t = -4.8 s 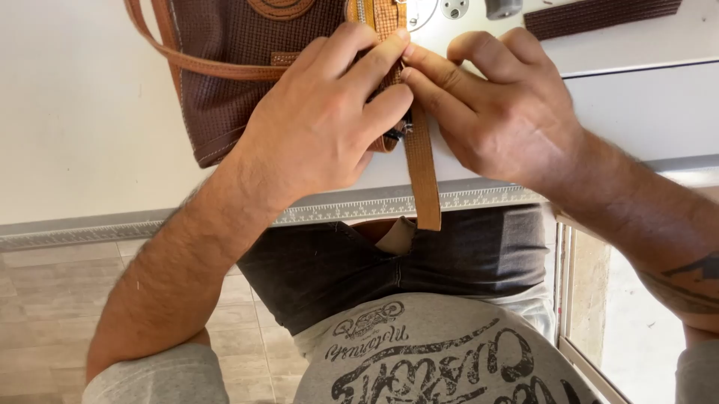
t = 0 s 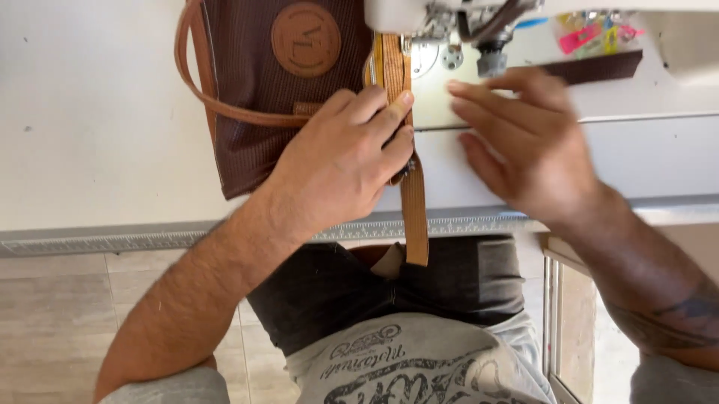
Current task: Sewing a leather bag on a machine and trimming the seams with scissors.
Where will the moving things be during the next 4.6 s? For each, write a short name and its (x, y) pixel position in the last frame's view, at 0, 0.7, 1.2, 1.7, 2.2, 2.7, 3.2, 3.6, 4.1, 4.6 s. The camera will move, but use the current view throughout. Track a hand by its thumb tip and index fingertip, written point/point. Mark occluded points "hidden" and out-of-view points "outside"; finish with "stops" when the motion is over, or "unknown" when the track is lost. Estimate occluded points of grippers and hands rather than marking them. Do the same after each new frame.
brown leather bag with tan trim: (306, 88) (305, 76) (304, 79) (302, 76) stops
left hand: (391, 163)/(408, 128) (396, 146)/(407, 122) (395, 142)/(404, 121) (394, 144)/(403, 120) (395, 148)/(403, 119) (391, 152)/(401, 118) (391, 154)/(405, 117) (386, 138)/(388, 131) (384, 131)/(390, 131) (388, 136)/(387, 135)
right hand: (465, 126)/(459, 106) (444, 105)/(413, 84) (450, 107)/(416, 84) (455, 107)/(413, 84) (458, 108)/(413, 82) (451, 106)/(411, 79) (459, 107)/(440, 100) (419, 147)/(426, 147) (422, 147)/(428, 149) (438, 118)/(430, 114)

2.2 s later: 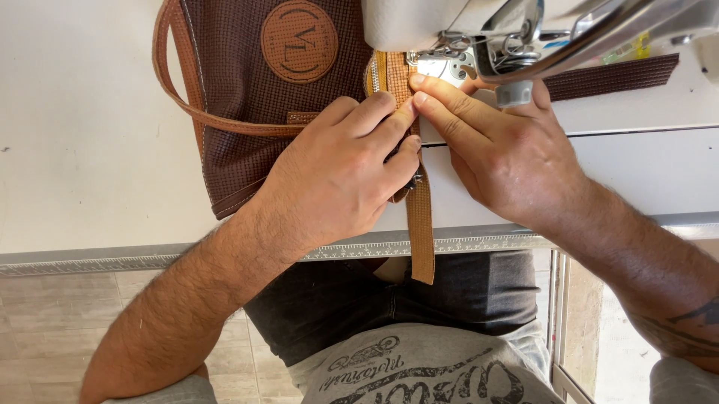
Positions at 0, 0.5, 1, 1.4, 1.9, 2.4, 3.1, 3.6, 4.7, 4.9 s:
brown leather bag with tan trim: (299, 91) (300, 87) (301, 86) (302, 86) (302, 89) (301, 87) (299, 87) (298, 85) (295, 75) (295, 74)
left hand: (401, 167)/(411, 137) (397, 170)/(408, 135) (397, 173)/(412, 134) (391, 157)/(394, 151) (390, 150)/(396, 151) (394, 155)/(393, 154) (385, 157)/(392, 143) (386, 170)/(392, 142) (386, 162)/(387, 136) (384, 152)/(387, 134)
right hand: (471, 122)/(422, 95) (463, 120)/(420, 92) (473, 123)/(451, 116) (428, 168)/(436, 167) (431, 167)/(438, 170) (449, 134)/(440, 130) (436, 140)/(417, 120) (430, 139)/(413, 119) (433, 129)/(410, 109) (431, 131)/(410, 108)

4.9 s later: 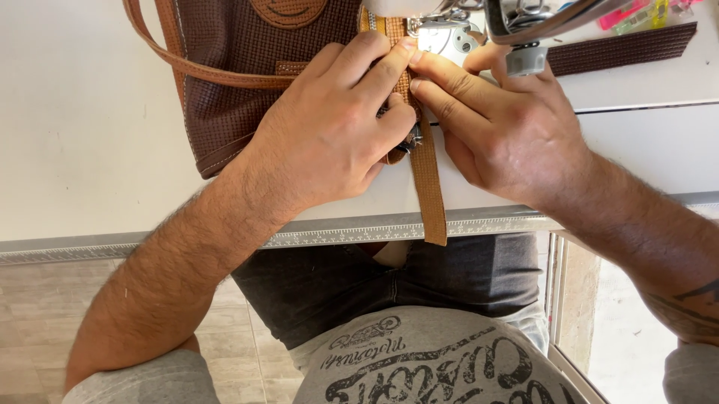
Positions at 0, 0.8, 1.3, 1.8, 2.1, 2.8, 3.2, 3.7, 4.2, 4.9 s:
brown leather bag with tan trim: (290, 39) (302, 34) (288, 40) (291, 39) (293, 37) (296, 27) stops
left hand: (387, 126)/(390, 105) (393, 151)/(430, 86) (381, 137)/(436, 95) (384, 125)/(440, 90) (386, 132)/(440, 94) (393, 140)/(423, 87) (391, 128)/(408, 103) (406, 118)/(411, 106) (398, 132)/(417, 104) (399, 120)/(402, 110)
right hand: (437, 102)/(414, 76) (525, 129)/(567, 88) outside outside outside (457, 115)/(442, 81) (436, 132)/(449, 140) (437, 127)/(441, 145) (462, 104)/(448, 73) (448, 99)/(427, 59)

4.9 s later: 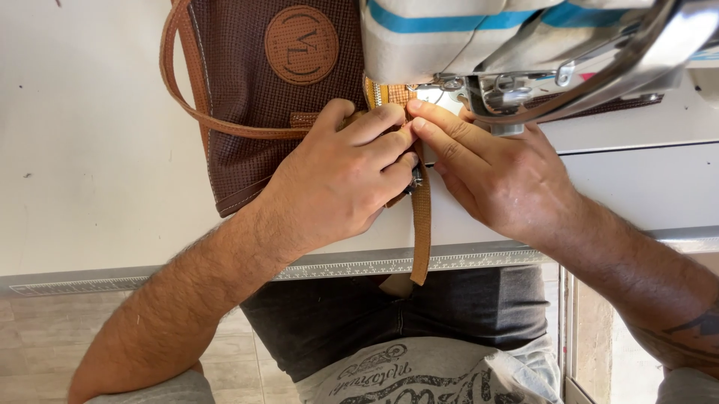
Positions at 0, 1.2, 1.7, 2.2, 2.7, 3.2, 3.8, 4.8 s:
brown leather bag with tan trim: (302, 92) (302, 78) (301, 71) (299, 65) (262, 116) (234, 164) (262, 133) (291, 98)
left hand: (394, 168)/(396, 160) (386, 171)/(402, 147) (388, 163)/(406, 141) (383, 155)/(396, 141) (389, 154)/(394, 138) (372, 161)/(382, 158) (404, 156)/(398, 153) (387, 148)/(391, 152)
right hand: (438, 150)/(417, 117) (464, 146)/(434, 121) (462, 149)/(434, 125) (456, 152)/(431, 129) (421, 154)/(423, 156) (421, 166)/(420, 158) (423, 163)/(420, 160) (439, 154)/(417, 141)

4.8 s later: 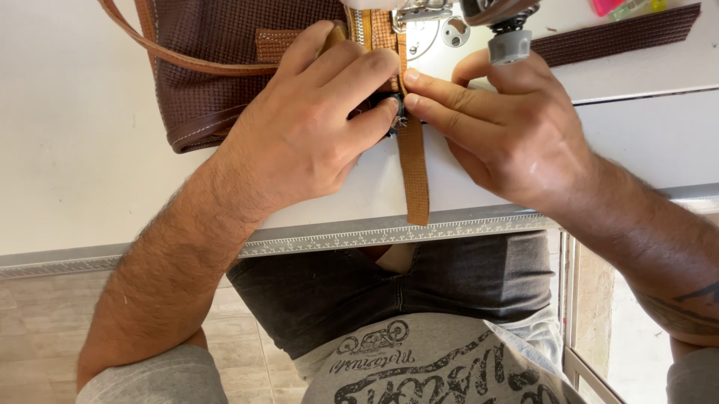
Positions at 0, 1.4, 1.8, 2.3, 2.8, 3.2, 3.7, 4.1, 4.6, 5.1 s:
brown leather bag with tan trim: (256, 39) (254, 37) (256, 35) (254, 35) (255, 31) (253, 30) (248, 24) stops
left hand: (374, 100)/(378, 105) (370, 118)/(384, 101) (369, 114)/(380, 100) (369, 109)/(381, 94) (364, 101)/(371, 99) (361, 99)/(367, 100) (369, 92)/(370, 90) (365, 75)/(361, 90) (373, 79)/(359, 98) (368, 79)/(362, 92)
right hand: (434, 106)/(409, 91) (437, 117)/(408, 99) (431, 117)/(406, 96) (434, 114)/(406, 94) (444, 101)/(408, 89) (445, 98)/(410, 84) (442, 93)/(403, 76) (433, 99)/(413, 87) (412, 101)/(428, 117) (418, 105)/(416, 121)

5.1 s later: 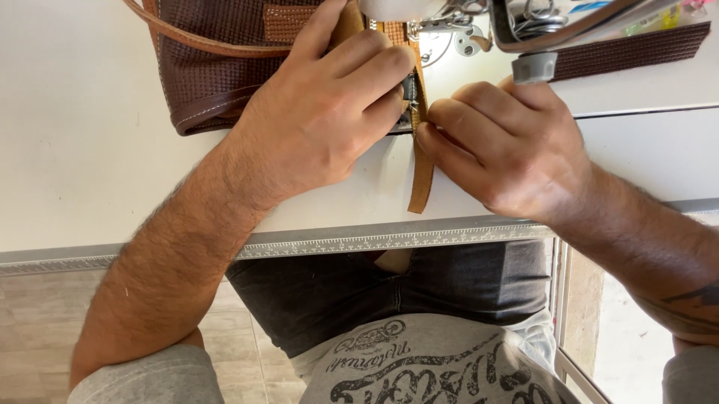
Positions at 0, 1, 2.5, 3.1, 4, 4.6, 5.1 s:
left hand: (383, 85)/(375, 98) (394, 94)/(384, 98) (391, 101)/(378, 105) (388, 99)/(386, 96) (403, 103)/(393, 102) (405, 100)/(390, 113) (409, 95)/(390, 109)
right hand: (432, 114)/(429, 129) (424, 119)/(426, 133) (442, 117)/(436, 136) (421, 130)/(434, 146) (424, 130)/(424, 141) (444, 114)/(425, 91) (444, 114)/(419, 84)

